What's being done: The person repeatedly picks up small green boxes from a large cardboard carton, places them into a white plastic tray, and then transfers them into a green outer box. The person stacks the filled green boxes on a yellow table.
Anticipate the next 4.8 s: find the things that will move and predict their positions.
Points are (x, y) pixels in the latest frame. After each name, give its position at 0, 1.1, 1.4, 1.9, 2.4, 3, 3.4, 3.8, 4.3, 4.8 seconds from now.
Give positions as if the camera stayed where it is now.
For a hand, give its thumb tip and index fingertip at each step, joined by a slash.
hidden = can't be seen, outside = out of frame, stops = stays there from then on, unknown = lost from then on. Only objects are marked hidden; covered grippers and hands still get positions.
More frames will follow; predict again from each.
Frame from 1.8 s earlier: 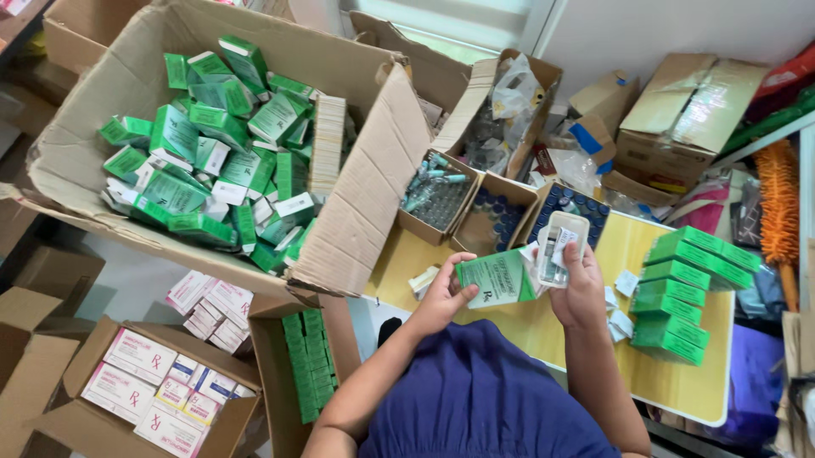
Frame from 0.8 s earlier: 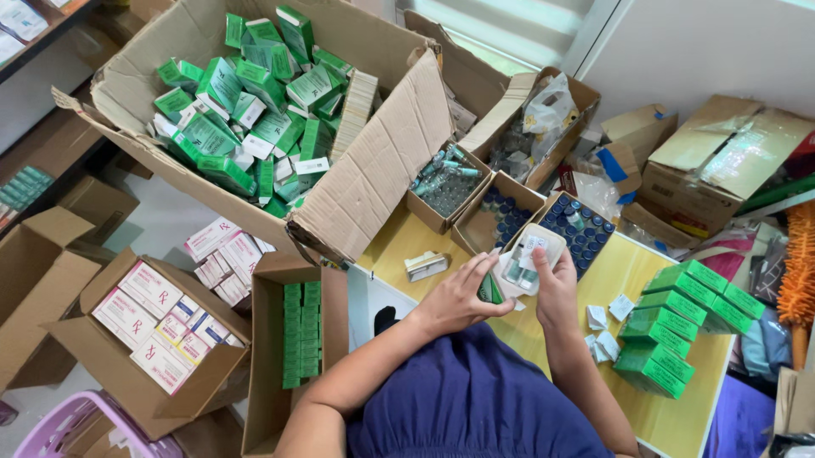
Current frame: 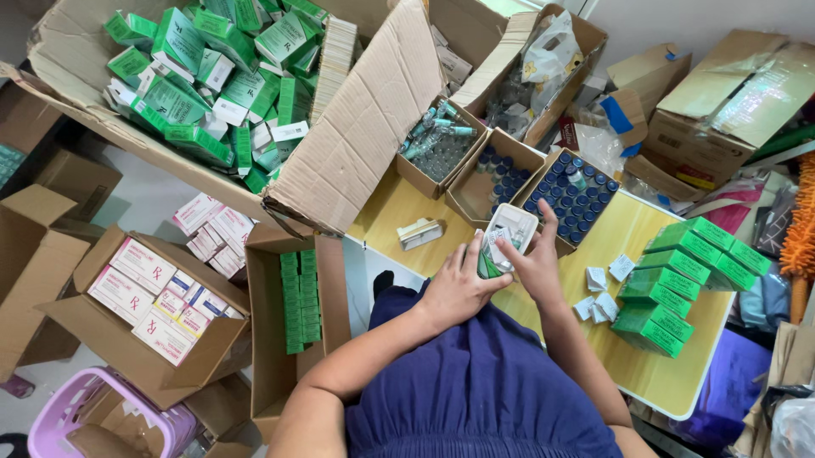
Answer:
green medicine box: (489, 261) (493, 259) (494, 260) (495, 258) (493, 262) (507, 261) (590, 278) (751, 350) (760, 306) (713, 270)
left hand: (494, 285)/(511, 277) (494, 284)/(514, 278) (496, 288)/(514, 281) (498, 287)/(516, 281) (502, 291)/(478, 237) (512, 291)/(489, 240) (547, 314)/(558, 257) (584, 321)/(596, 265) (585, 314)/(594, 258) (506, 263)/(497, 225)
right hand: (503, 243)/(534, 212) (504, 241)/(513, 230) (496, 251)/(513, 234) (509, 251)/(503, 240) (511, 263)/(519, 234) (504, 283)/(509, 265) (579, 302)/(606, 278) (739, 361)/(766, 342) (739, 315)/(778, 300) (636, 238)/(657, 218)

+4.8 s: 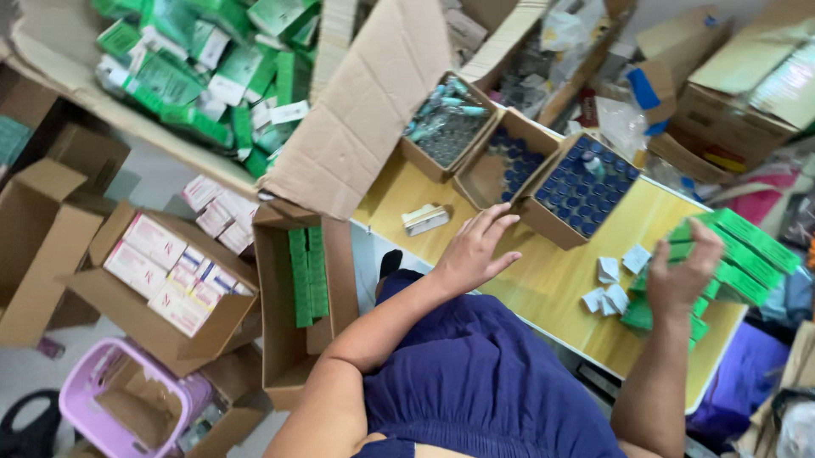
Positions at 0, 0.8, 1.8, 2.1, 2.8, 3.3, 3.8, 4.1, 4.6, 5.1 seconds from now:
green medicine box: hidden hidden hidden (289, 6) (367, 167) (410, 211) (390, 224) (397, 217) (408, 206) (408, 206)
small stack of plastic trays: (425, 219) (425, 219) (425, 219) (425, 219) hidden hidden (448, 246) (500, 255) (511, 239) (493, 225)
left hand: (519, 256)/(514, 216) (230, 144)/(204, 122) (227, 112)/(218, 98) (220, 118)/(206, 101) (409, 204)/(381, 188) (424, 236)/(437, 224) (403, 249)/(419, 229) (435, 232)/(452, 206) (511, 255)/(524, 226) (495, 242)/(504, 209)
right hand: (664, 243)/(691, 225) (291, 102)/(270, 82) (347, 71)/(340, 68) (306, 23)/(308, 24) (434, 166)/(418, 163) (474, 194)/(468, 172) (458, 242)/(454, 231) (511, 258)/(515, 252) (521, 249)/(522, 244) (522, 254)/(525, 251)

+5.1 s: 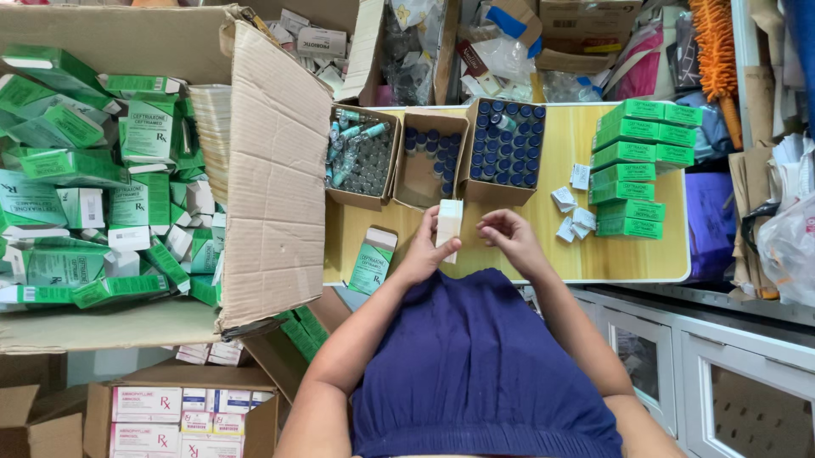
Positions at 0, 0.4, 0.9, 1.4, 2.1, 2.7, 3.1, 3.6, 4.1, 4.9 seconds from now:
small stack of plastic trays: (448, 228) (468, 230) (475, 224) stops
white plastic tray: hidden (478, 236) (532, 211) (463, 243) (343, 290) (347, 278) (343, 263) (350, 231) (361, 217) (322, 256)
glass ampoule with teal label: hidden hidden hidden hidden hidden hidden (350, 150) (364, 206) (362, 226) (328, 270)
left hand: (460, 242)/(445, 206) (482, 242)/(469, 210) (492, 246)/(469, 207) (438, 215)/(468, 218) (306, 303)/(325, 279) (310, 288)/(330, 265) (307, 273)/(324, 251) (320, 239)/(332, 224) (366, 227)/(347, 210) (313, 262)/(306, 254)
right hand: (486, 231)/(486, 227) (480, 235)/(483, 232) (542, 212)/(539, 208) (469, 229)/(469, 223) (404, 180)/(400, 178) (373, 152)/(376, 146) (345, 154)/(346, 148) (372, 182)/(369, 177) (375, 208)/(378, 195) (419, 150)/(423, 149)

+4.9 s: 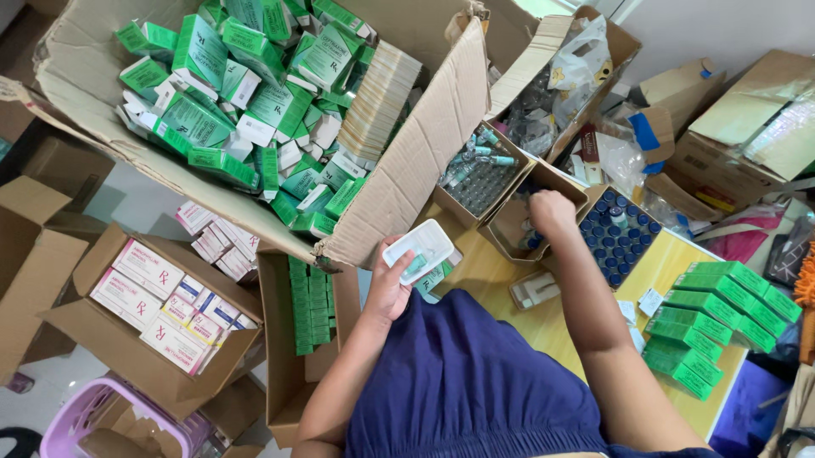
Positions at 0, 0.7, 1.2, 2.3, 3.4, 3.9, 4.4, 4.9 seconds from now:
green medicine box: (436, 275) (436, 275) (436, 275) (436, 275) (436, 275) (436, 275) (436, 275) (463, 269)
white plastic tray: (418, 251) (481, 259) (481, 268) (532, 290) (536, 291) (543, 296) (543, 292) (526, 285)
glass ampoule with teal label: (415, 265) (470, 268) (477, 276) (521, 295) (523, 297) (525, 299) (528, 301) (509, 292)
blue-capped vial: hidden (515, 245) (481, 257) (529, 279) (528, 281) (532, 285) (533, 282) (518, 277)
folded white leaflet: (627, 312) (627, 312) (627, 312) (637, 325) (633, 311) (589, 302) (553, 295) (535, 289)
left hand: (409, 251)/(405, 240) (457, 243)/(469, 242) (475, 251)/(486, 249) (523, 270)/(528, 272) (523, 269)/(530, 270) (538, 298)/(538, 278) (500, 290)/(486, 251) (456, 292)/(479, 287)
right hand: (534, 210)/(537, 212) (533, 255)/(535, 248) (497, 273)/(493, 264) (623, 329)/(640, 321) (645, 323)/(643, 313) (545, 299)/(543, 292) (550, 290)/(562, 281) (535, 284)/(536, 268)

